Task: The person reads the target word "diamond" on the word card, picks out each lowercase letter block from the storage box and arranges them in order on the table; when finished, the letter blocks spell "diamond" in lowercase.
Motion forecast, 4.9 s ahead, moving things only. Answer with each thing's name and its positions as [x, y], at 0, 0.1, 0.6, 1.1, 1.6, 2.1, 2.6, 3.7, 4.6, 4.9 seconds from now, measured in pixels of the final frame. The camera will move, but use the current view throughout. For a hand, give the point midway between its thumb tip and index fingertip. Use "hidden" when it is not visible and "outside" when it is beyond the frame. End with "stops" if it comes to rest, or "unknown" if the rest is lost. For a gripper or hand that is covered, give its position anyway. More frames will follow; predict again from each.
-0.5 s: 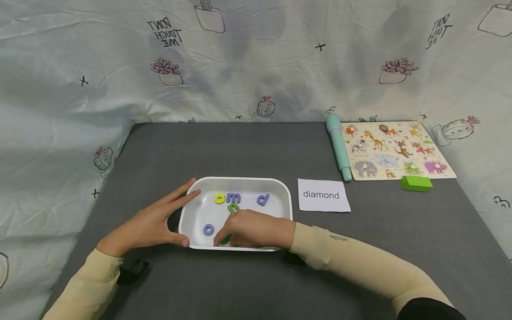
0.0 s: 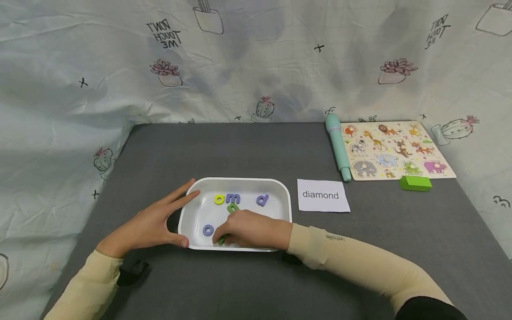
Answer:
green letter d: [222, 240] [223, 238] [261, 215] [311, 204] [305, 226] [303, 227] stops
right hand: [216, 246] [218, 245] [250, 219] [308, 201] [302, 221] [297, 221] [295, 221] [268, 224] [249, 227] [249, 225]

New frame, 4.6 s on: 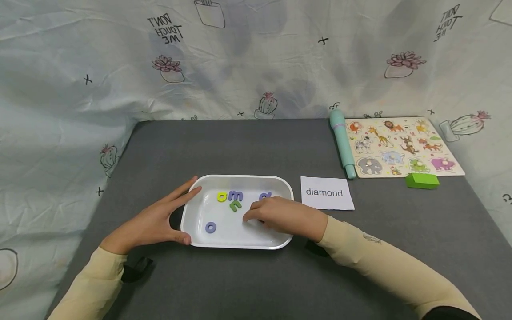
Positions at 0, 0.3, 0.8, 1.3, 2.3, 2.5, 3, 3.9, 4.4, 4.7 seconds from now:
right hand: [252, 224] [251, 223] [251, 227] [261, 227] [317, 216] [311, 222] [306, 220] [301, 225] [304, 225] [305, 219]

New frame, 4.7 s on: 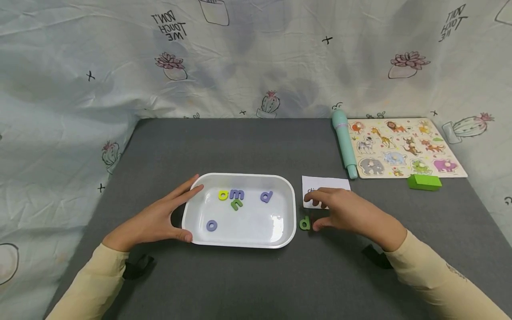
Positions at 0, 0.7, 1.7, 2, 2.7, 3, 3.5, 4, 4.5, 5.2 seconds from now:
yellow letter a: [223, 195] [223, 195] [222, 201] [231, 200] [261, 197] [317, 179] [334, 202] [325, 222] stops
right hand: [307, 218] [245, 213] [220, 206] [218, 207] [253, 206] [311, 185] [332, 206] [320, 221] [316, 223] [309, 212]

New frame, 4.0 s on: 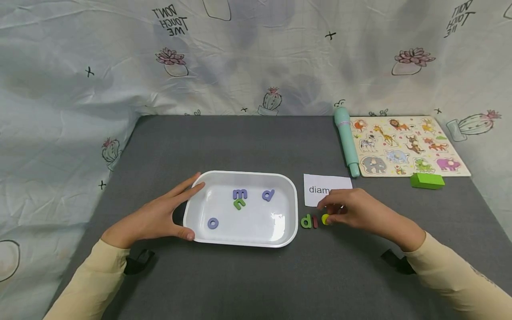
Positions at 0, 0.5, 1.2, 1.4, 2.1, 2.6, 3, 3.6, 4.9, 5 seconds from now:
purple letter m: [240, 194] [240, 194] [240, 194] [240, 194] [240, 194] [240, 194] [240, 198] hidden [339, 190] [340, 192]
right hand: [321, 219] [318, 221] [311, 210] [293, 212] [239, 210] [237, 207] [234, 204] [237, 203] [336, 192] [338, 194]

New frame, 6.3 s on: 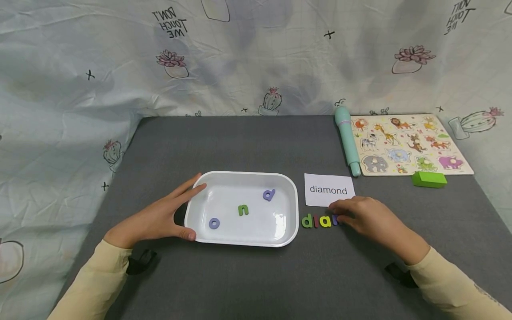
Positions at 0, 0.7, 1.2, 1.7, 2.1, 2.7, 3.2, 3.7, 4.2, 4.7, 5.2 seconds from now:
purple letter o: [214, 223] [214, 223] [214, 223] [214, 223] [214, 223] [220, 226] [284, 190] [345, 192] [354, 216] [354, 219] [355, 220]
right hand: [333, 217] [314, 207] [244, 222] [215, 233] [211, 234] [219, 229] [277, 196] [343, 197] [351, 216] [350, 217] [339, 203]

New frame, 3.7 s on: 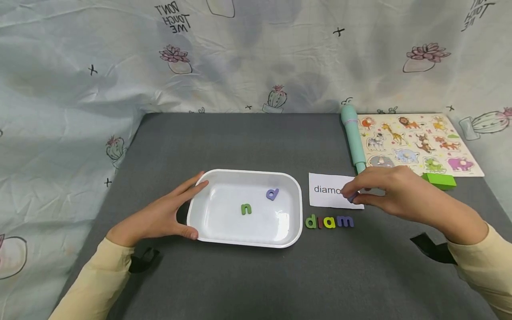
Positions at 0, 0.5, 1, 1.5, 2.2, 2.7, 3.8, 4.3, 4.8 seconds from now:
purple letter o: [352, 196] [359, 218] [359, 222] stops
green letter n: [246, 209] [246, 209] [246, 209] [246, 209] [246, 209] [246, 209] [304, 198] [369, 205] [373, 222]
right hand: [349, 201] [356, 218] [355, 219] [344, 205] [260, 216] [241, 219] [301, 192] [369, 195] [367, 216]

